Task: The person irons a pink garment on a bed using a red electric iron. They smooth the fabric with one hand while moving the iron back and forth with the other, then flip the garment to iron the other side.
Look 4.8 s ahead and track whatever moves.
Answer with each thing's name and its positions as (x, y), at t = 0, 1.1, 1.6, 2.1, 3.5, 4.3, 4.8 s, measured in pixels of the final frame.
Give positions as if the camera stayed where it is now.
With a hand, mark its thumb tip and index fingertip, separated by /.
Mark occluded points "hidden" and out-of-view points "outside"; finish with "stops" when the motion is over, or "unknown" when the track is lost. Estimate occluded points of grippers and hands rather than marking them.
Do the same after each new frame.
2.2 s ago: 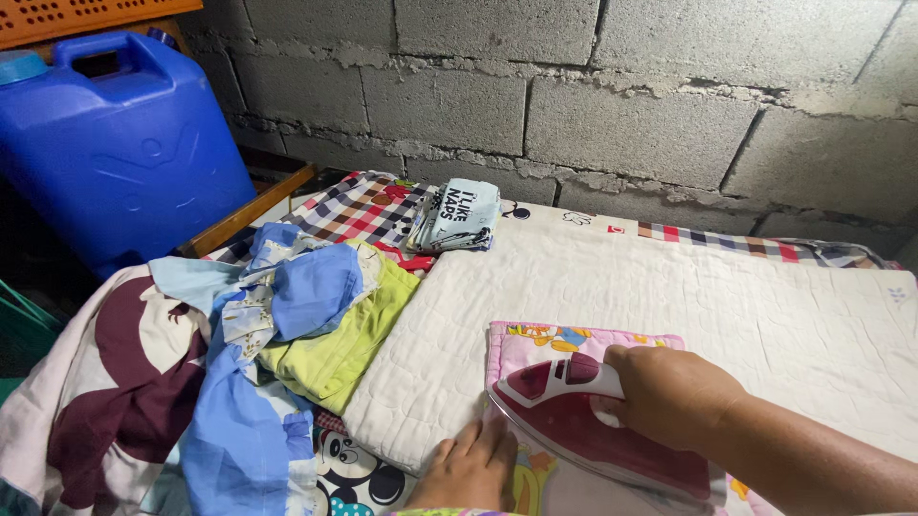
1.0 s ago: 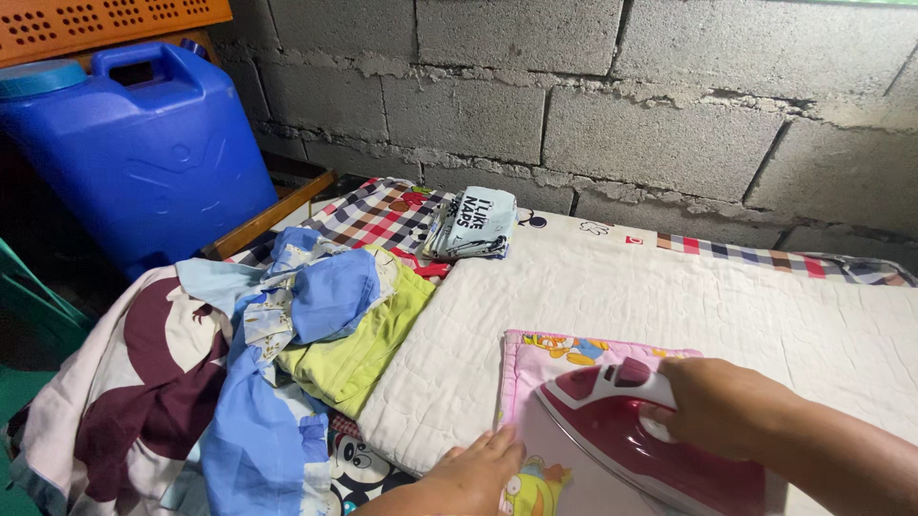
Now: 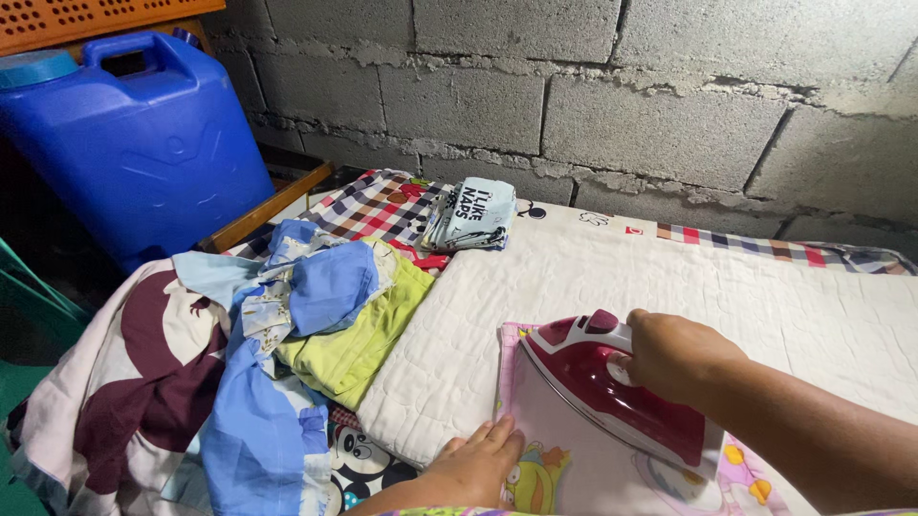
red and white electric iron: (620, 387) (750, 459) (722, 422) (701, 388) (658, 453) (717, 458) (680, 459)
left hand: outside/(519, 439) (518, 499)/(518, 437) (520, 506)/(516, 436) (513, 510)/(515, 435) (517, 498)/(516, 439) (516, 488)/(491, 435) (511, 480)/(483, 487)
right hand: (623, 368)/(641, 343) (763, 449)/(784, 426) (737, 406)/(753, 385) (709, 370)/(726, 353) (657, 434)/(681, 407) (708, 440)/(723, 400) (677, 448)/(689, 410)

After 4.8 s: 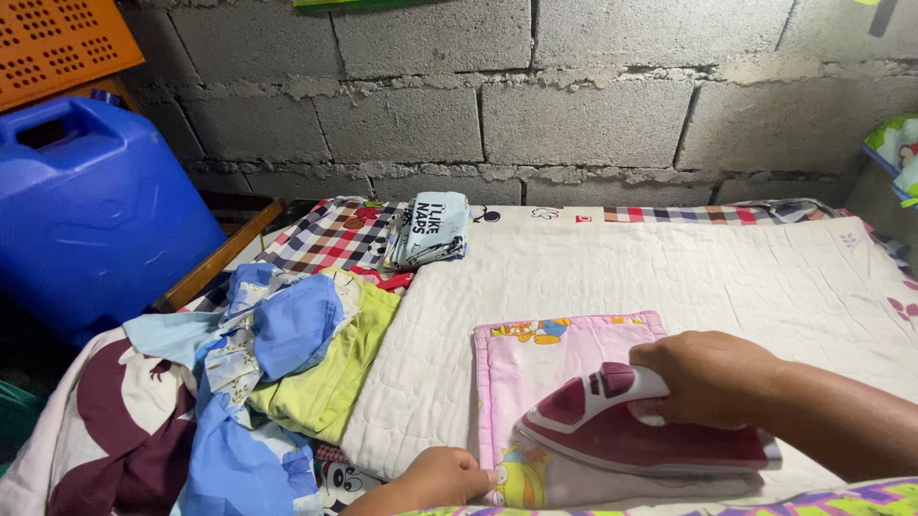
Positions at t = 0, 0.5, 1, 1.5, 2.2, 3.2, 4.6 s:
red and white electric iron: (640, 426) (574, 427) (635, 416) (667, 416) (575, 396) (675, 389) (594, 365)
left hand: (499, 479)/(475, 492) (494, 492)/(485, 482) (494, 490)/(468, 506) (493, 495)/(464, 504) (492, 492)/(470, 509) stops
right hand: (635, 416)/(642, 379) (566, 420)/(570, 387) (627, 406)/(636, 376) (658, 403)/(669, 368) (566, 386)/(576, 351) (664, 373)/(678, 336) (581, 346)/(598, 314)

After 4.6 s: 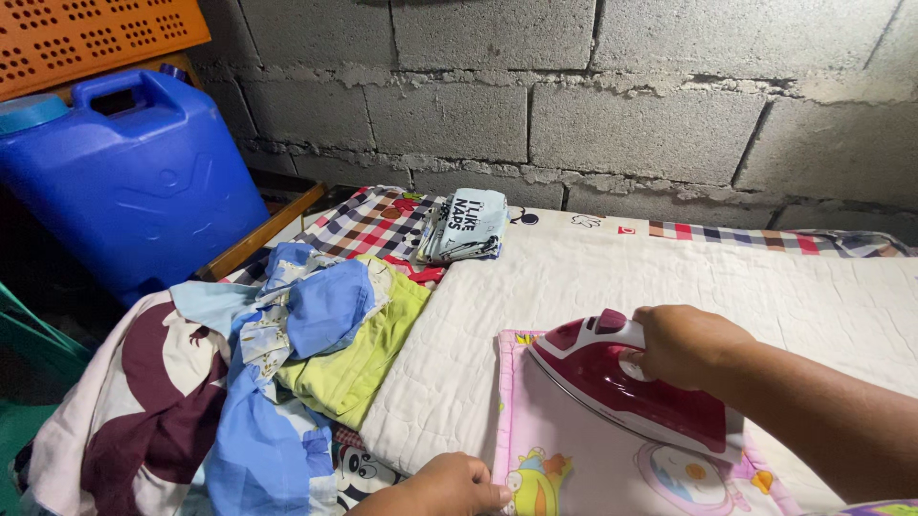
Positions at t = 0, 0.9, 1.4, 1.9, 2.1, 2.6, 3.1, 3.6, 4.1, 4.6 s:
red and white electric iron: (634, 383) (754, 433) (715, 394) (697, 370) (703, 378) (754, 442) (721, 471) (616, 454) (582, 446) (606, 442)
right hand: (622, 361)/(642, 330) (765, 417)/(778, 391) (728, 373)/(745, 351) (698, 351)/(723, 342) (701, 361)/(724, 355) (766, 433)/(781, 407) (724, 456)/(752, 430) (611, 437)/(637, 410) (574, 428)/(595, 397) (602, 424)/(619, 399)

